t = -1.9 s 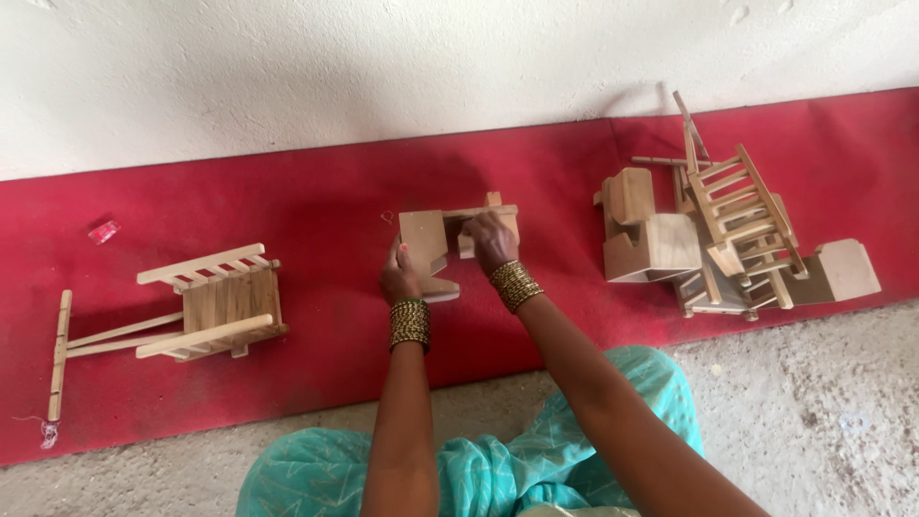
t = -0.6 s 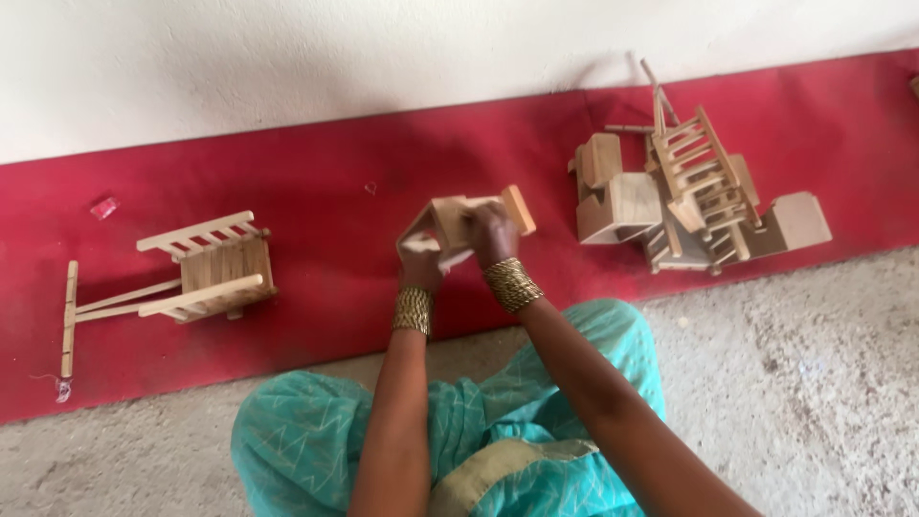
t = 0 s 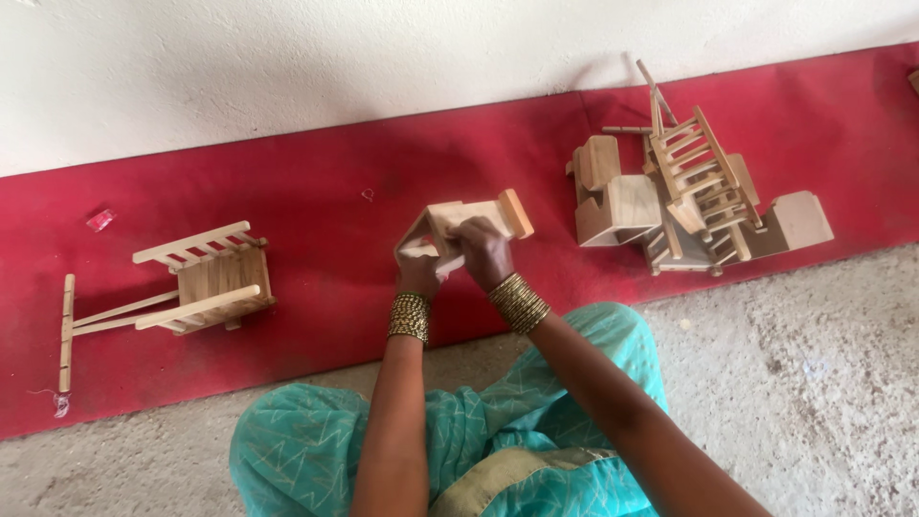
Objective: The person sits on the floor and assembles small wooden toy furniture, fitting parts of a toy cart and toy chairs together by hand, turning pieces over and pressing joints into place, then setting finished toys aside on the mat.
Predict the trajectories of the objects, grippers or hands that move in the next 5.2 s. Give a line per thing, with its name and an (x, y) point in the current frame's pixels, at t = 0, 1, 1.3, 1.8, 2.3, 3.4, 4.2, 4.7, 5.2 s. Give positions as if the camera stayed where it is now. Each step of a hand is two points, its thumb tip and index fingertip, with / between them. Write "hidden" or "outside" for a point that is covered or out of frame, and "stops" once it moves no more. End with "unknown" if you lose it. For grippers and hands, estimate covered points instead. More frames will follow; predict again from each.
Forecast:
wooden toy truck: (459, 230) (467, 234) (464, 229) (457, 230) (465, 227) (468, 223) (468, 225) (396, 189) (233, 173)
left hand: (449, 272)/(444, 253) (424, 230)/(446, 240) (438, 237)/(440, 250) (461, 197)/(428, 130) (466, 190)/(457, 159) (465, 172)/(457, 163) (482, 207)/(449, 167) (380, 184)/(314, 166) (195, 161)/(131, 142)
right hand: (455, 221)/(453, 224) (519, 162)/(526, 163) (475, 178)/(501, 142) (435, 209)/(432, 161) (406, 223)/(448, 161) (427, 188)/(462, 145) (432, 175)/(442, 170) (512, 161)/(510, 178) (471, 206)/(466, 214)

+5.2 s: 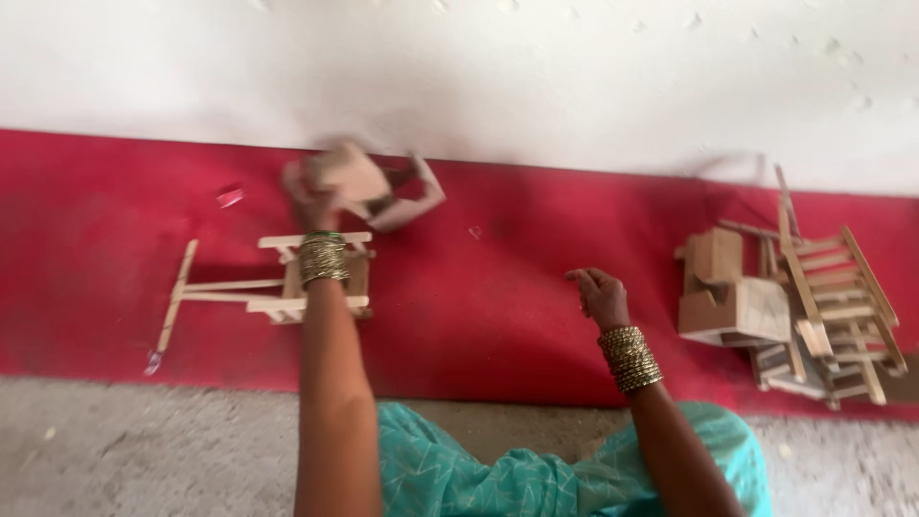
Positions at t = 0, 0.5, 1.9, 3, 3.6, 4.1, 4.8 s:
wooden toy truck: (370, 187) (330, 192) (336, 181) (322, 178) (315, 194) (315, 207) (315, 207)
wooden toy truck: (727, 292) (727, 292) (550, 278) (552, 283) (551, 278) (551, 279) (566, 284)
left hand: (342, 168)/(291, 139) (305, 198)/(249, 151) (533, 273)/(537, 280) (383, 156)/(341, 137) (381, 209)/(329, 189) (451, 215)/(378, 209) (550, 257)/(559, 257)
right hand: (577, 267)/(568, 274) (660, 281)/(662, 281) (531, 285)/(560, 269) (544, 295)/(569, 274) (544, 287)/(569, 271) (534, 267)/(567, 239) (561, 291)/(607, 258)

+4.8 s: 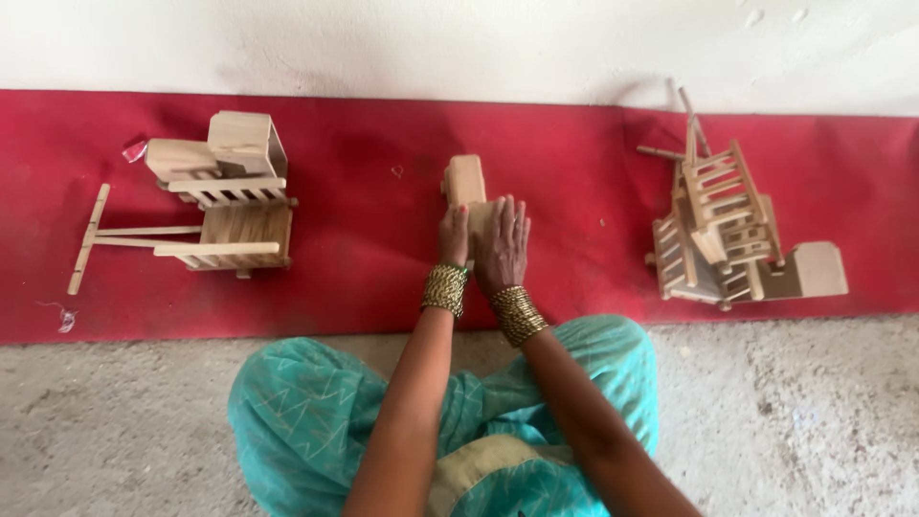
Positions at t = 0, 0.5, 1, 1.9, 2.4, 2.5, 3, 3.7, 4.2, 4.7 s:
wooden toy truck: (471, 210) (474, 212) (470, 211) (472, 211) (437, 211) stops
left hand: (462, 187)/(476, 189) (467, 193)/(475, 200) (457, 194)/(469, 188) (458, 190)/(465, 188) (391, 204)/(396, 201) (390, 207)/(388, 208) (389, 213)/(389, 216) stops
right hand: (468, 217)/(504, 179) (537, 177)/(527, 176) (464, 215)/(484, 170) (478, 204)/(501, 161) (444, 204)/(432, 203) (485, 197)/(465, 198) (457, 235)/(465, 203) (454, 230)/(461, 234) (455, 222)/(455, 222) (453, 221)/(450, 230)

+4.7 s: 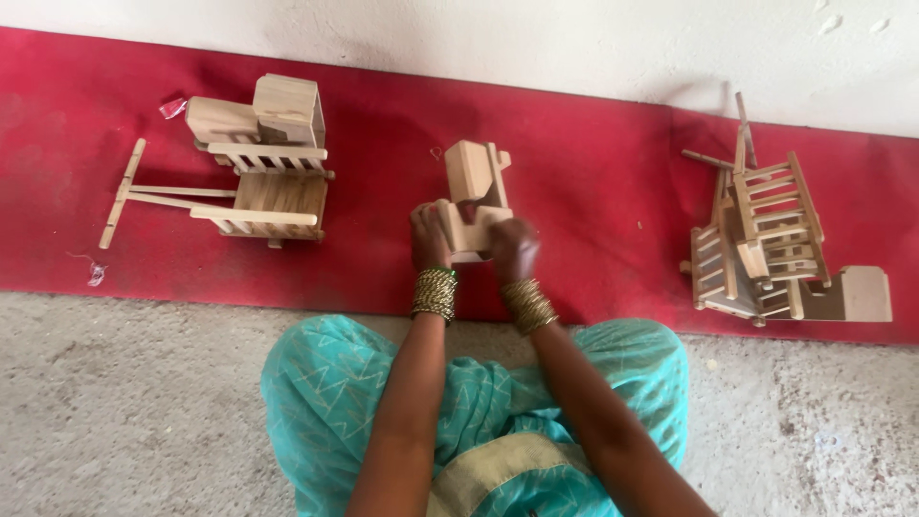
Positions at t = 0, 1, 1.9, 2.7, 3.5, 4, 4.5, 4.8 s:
wooden toy truck: (474, 203) (472, 202) (511, 224) (514, 222) (517, 224) (525, 213) (509, 212) (512, 214)
left hand: (427, 201)/(428, 202) (460, 196)/(405, 198) (493, 243)/(467, 186) (485, 245)/(469, 190) (501, 241)/(474, 188) (493, 249)/(483, 192) (481, 256)/(465, 192) (480, 257)/(466, 194)
right hand: (493, 210)/(489, 219) (476, 208)/(475, 218) (567, 161)/(557, 165) (537, 196)/(534, 201) (569, 179)/(564, 176) (581, 180)/(575, 172) (563, 155)/(561, 150) (574, 143)/(572, 144)

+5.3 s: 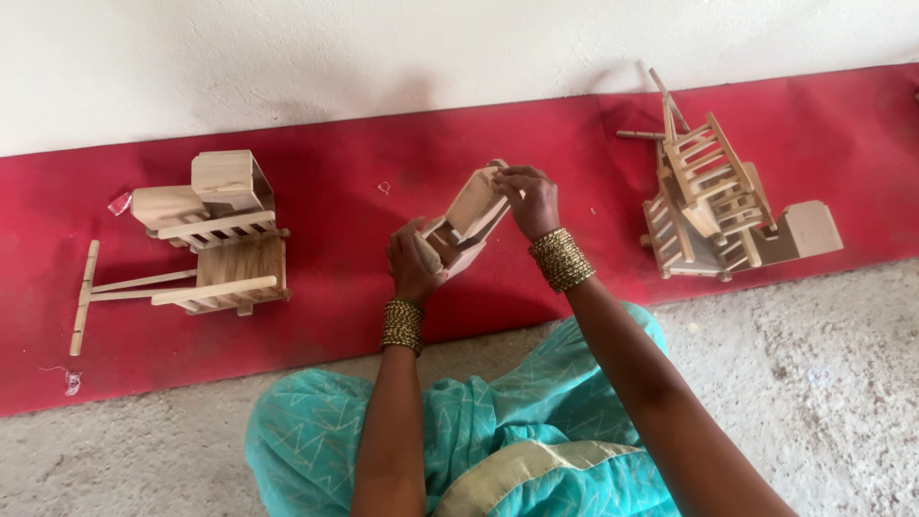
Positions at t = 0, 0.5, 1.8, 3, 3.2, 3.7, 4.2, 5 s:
wooden toy truck: (462, 225) (459, 230) (474, 217) (454, 242) (455, 242) (455, 242) (454, 243) (442, 244)
left hand: (447, 272)/(421, 220) (449, 273)/(418, 218) (464, 249)/(423, 213) (452, 273)/(393, 235) (448, 271)/(397, 237) (444, 274)/(403, 240) (443, 273)/(403, 240) (410, 268)/(384, 201)
right hand: (498, 177)/(495, 177) (482, 165)/(479, 167) (444, 232)/(432, 224) (471, 220)/(465, 222) (468, 223)/(464, 224) (489, 227)/(485, 231) (475, 231)/(473, 237) (489, 249)/(485, 246)

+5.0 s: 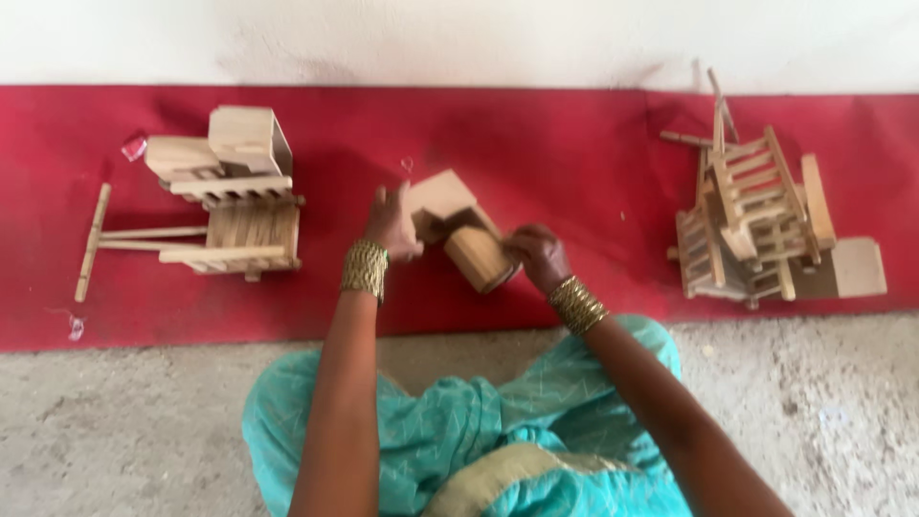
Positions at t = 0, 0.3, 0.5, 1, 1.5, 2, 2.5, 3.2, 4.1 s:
wooden toy truck: (459, 230) (457, 232) (460, 232) (459, 233) (460, 232) (474, 226) (456, 204) stops
left hand: (424, 250)/(406, 177) (419, 254)/(404, 183) (420, 253)/(405, 181) (421, 257)/(406, 184) (424, 249)/(406, 185) (434, 218)/(413, 202) (487, 223)/(460, 161) (480, 210)/(453, 168) (483, 210)/(457, 169)
right hand: (508, 242)/(505, 239) (483, 223)/(482, 226) (473, 196)/(472, 205) (469, 199)/(469, 207) (523, 250)/(516, 249) (547, 196)/(544, 183) (495, 170)/(490, 169) (502, 185)/(500, 184) (503, 147)/(498, 148)

